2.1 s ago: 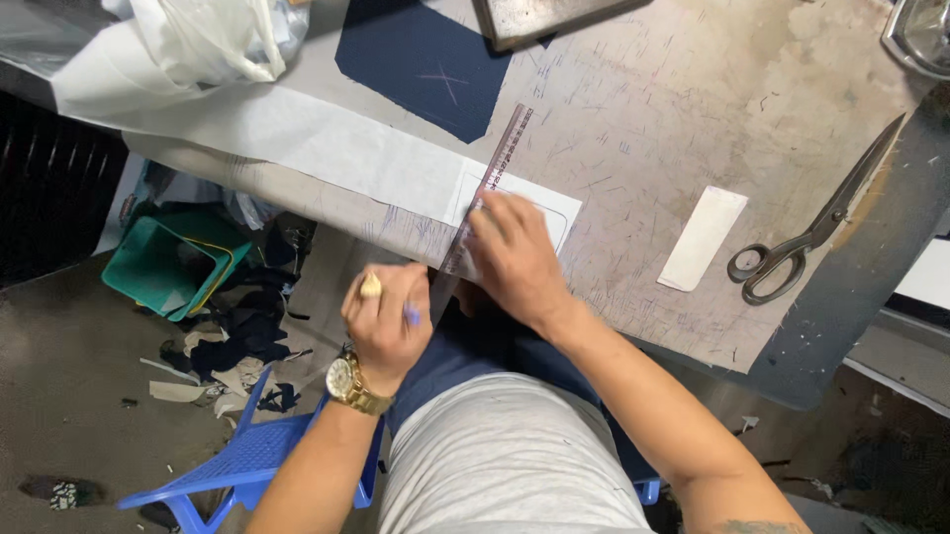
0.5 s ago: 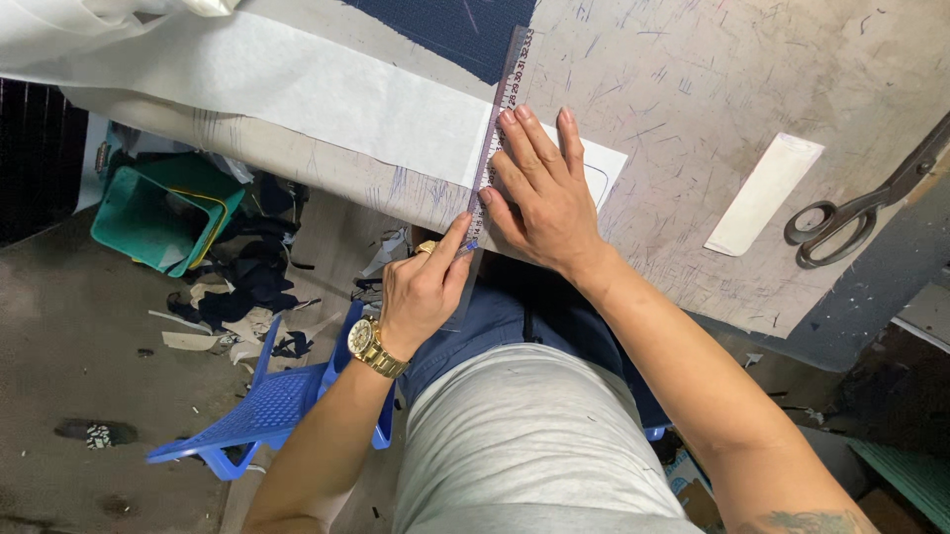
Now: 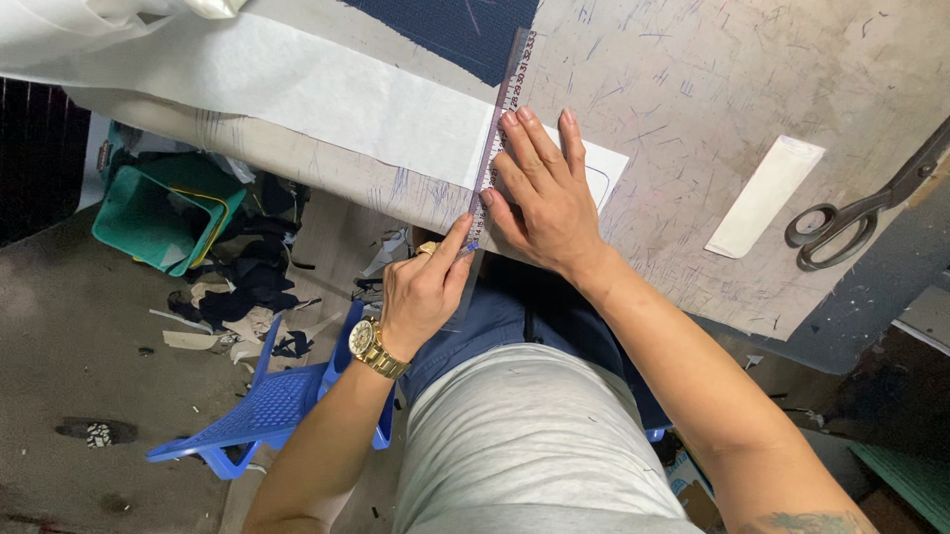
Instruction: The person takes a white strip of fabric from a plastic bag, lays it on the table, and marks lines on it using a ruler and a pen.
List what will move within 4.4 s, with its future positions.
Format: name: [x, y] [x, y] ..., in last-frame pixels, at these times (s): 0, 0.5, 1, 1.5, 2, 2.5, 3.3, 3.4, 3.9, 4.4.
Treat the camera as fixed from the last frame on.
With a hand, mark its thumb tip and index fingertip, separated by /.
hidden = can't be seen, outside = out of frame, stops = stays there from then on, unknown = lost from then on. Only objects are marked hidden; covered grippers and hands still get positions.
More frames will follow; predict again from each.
clear straight ruler: [485, 184] [485, 182] [485, 179] [482, 182] [482, 178] [481, 177] [480, 177] [480, 177] [490, 170] [682, 87]
blue ballpoint pen: [469, 246] [468, 247] [428, 243] [369, 204] [433, 140] [431, 160] [451, 96] [428, 114] [516, 248] [721, 191]
large tailor's scissors: [876, 202] [876, 202] [876, 202] [876, 202] [876, 202] [876, 202] [876, 202] [876, 202] [919, 197] outside
left hand: [466, 256]/[473, 216] [467, 254]/[473, 216] [450, 244]/[446, 220] [430, 174]/[431, 164] [487, 122]/[494, 120] [479, 144]/[491, 149] [495, 94]/[496, 94] [482, 108]/[488, 104] [516, 261]/[494, 246] [617, 152]/[638, 129]
right hand: [481, 188]/[492, 157] [482, 188]/[491, 155] [479, 188]/[491, 155] [481, 189]/[494, 158] [481, 189]/[493, 156] [480, 188]/[493, 154] [485, 187]/[497, 158] [485, 187]/[497, 158] [543, 259]/[529, 242] [807, 217]/[824, 209]

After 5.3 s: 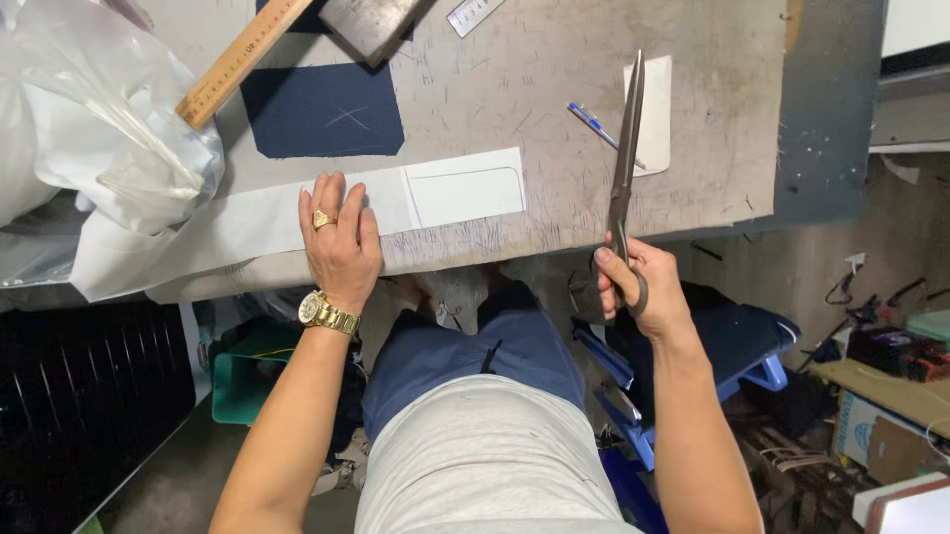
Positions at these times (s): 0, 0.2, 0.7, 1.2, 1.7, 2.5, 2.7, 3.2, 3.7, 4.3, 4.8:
blue ballpoint pen: [606, 135] [606, 135] [606, 135] [606, 135] [606, 135] [606, 135] [606, 135] [606, 135] [606, 135] [602, 123] [590, 66]
large tailor's scissors: [623, 185] [657, 187] [748, 42] [731, 12] [724, 22] [713, 30] [710, 14] [700, 14] [698, 6] outside outside
wooden ruler: [245, 56] [245, 56] [245, 56] outside outside stops
left hand: [368, 207]/[363, 186] [368, 205]/[363, 184] [340, 119]/[336, 90] outside [349, 85]/[358, 58] [252, 239]/[234, 216] outside outside outside outside outside
right hand: [597, 246]/[598, 250] [616, 241]/[619, 251] [702, 134]/[730, 117] [702, 107]/[726, 74] [717, 120]/[737, 101] [679, 105]/[698, 114] [691, 97]/[709, 86] [697, 105]/[703, 90] [698, 91]/[715, 81] [606, 135]/[620, 122] [587, 78]/[586, 78]

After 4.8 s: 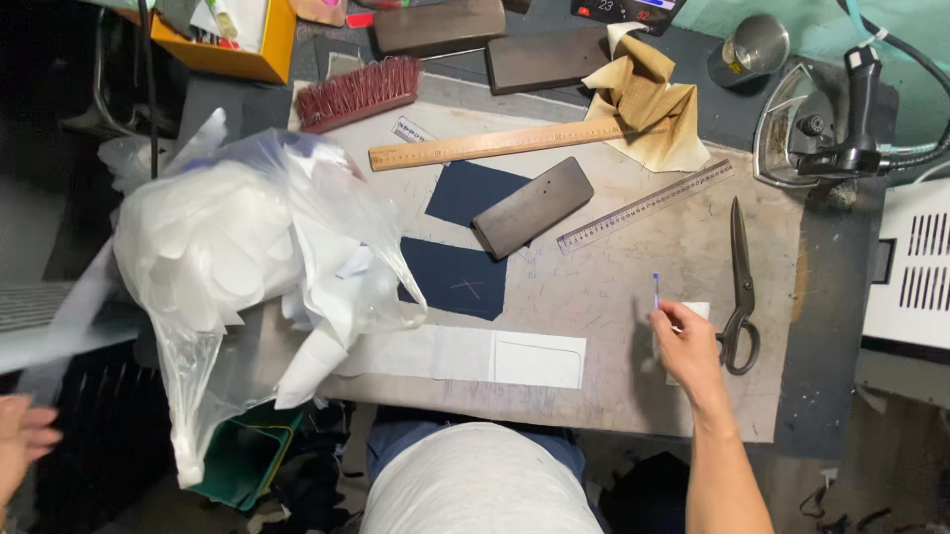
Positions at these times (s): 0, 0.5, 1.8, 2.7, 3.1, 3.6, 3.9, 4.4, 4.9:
blue ballpoint pen: [656, 304] [676, 335] [749, 300] [761, 314] [824, 305] [686, 368] [676, 371] [727, 329] [625, 312]
clear curved ruler: [92, 289] [283, 513] [590, 410] [545, 417] [541, 409] [552, 388] [554, 379] [523, 372] [516, 359]
left hand: [38, 370]/[48, 372] outside/[364, 526] [563, 394]/[539, 382] [612, 435]/[613, 426] [583, 448]/[571, 442] [610, 389]/[607, 396] [575, 395]/[553, 392] [526, 366]/[491, 359] [517, 359]/[490, 350]
right hand: [654, 313]/[650, 309] [666, 340]/[672, 357] [734, 293]/[732, 324] [781, 286]/[736, 307] [818, 310]/[800, 288] [663, 388]/[665, 378] [656, 386]/[656, 377] [698, 333]/[704, 326] [600, 344]/[606, 309]

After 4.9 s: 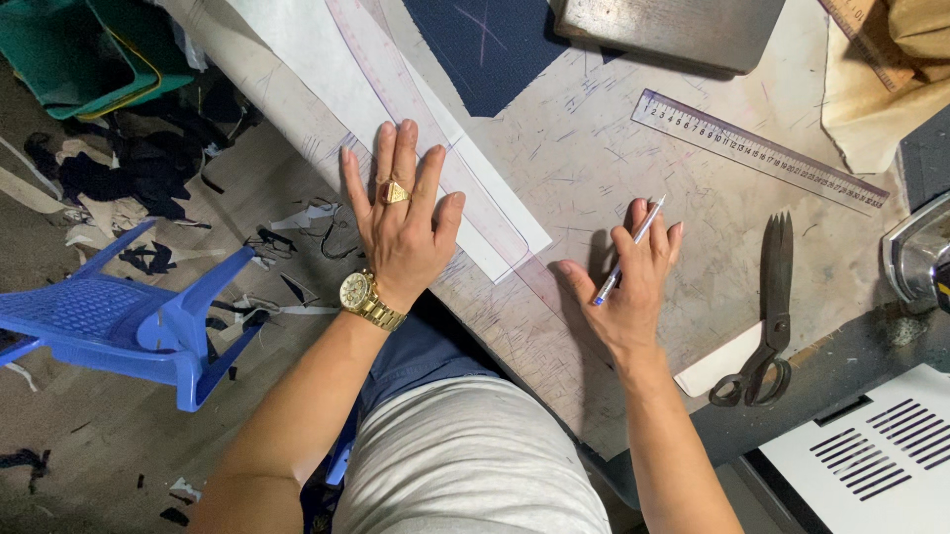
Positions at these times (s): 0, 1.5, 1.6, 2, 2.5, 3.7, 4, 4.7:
left hand: [462, 190]/[440, 145] [476, 206]/[460, 177] [472, 208]/[459, 185] [477, 198]/[461, 170] [483, 199]/[459, 163] stops

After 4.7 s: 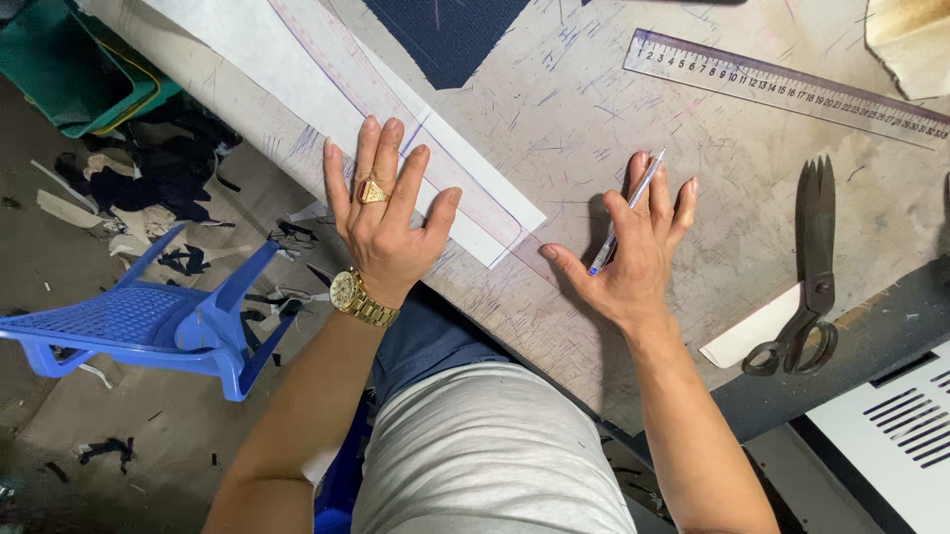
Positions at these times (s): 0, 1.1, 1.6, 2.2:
left hand: [458, 184]/[426, 147] [456, 183]/[426, 147] [456, 183]/[427, 146] [487, 190]/[425, 153]

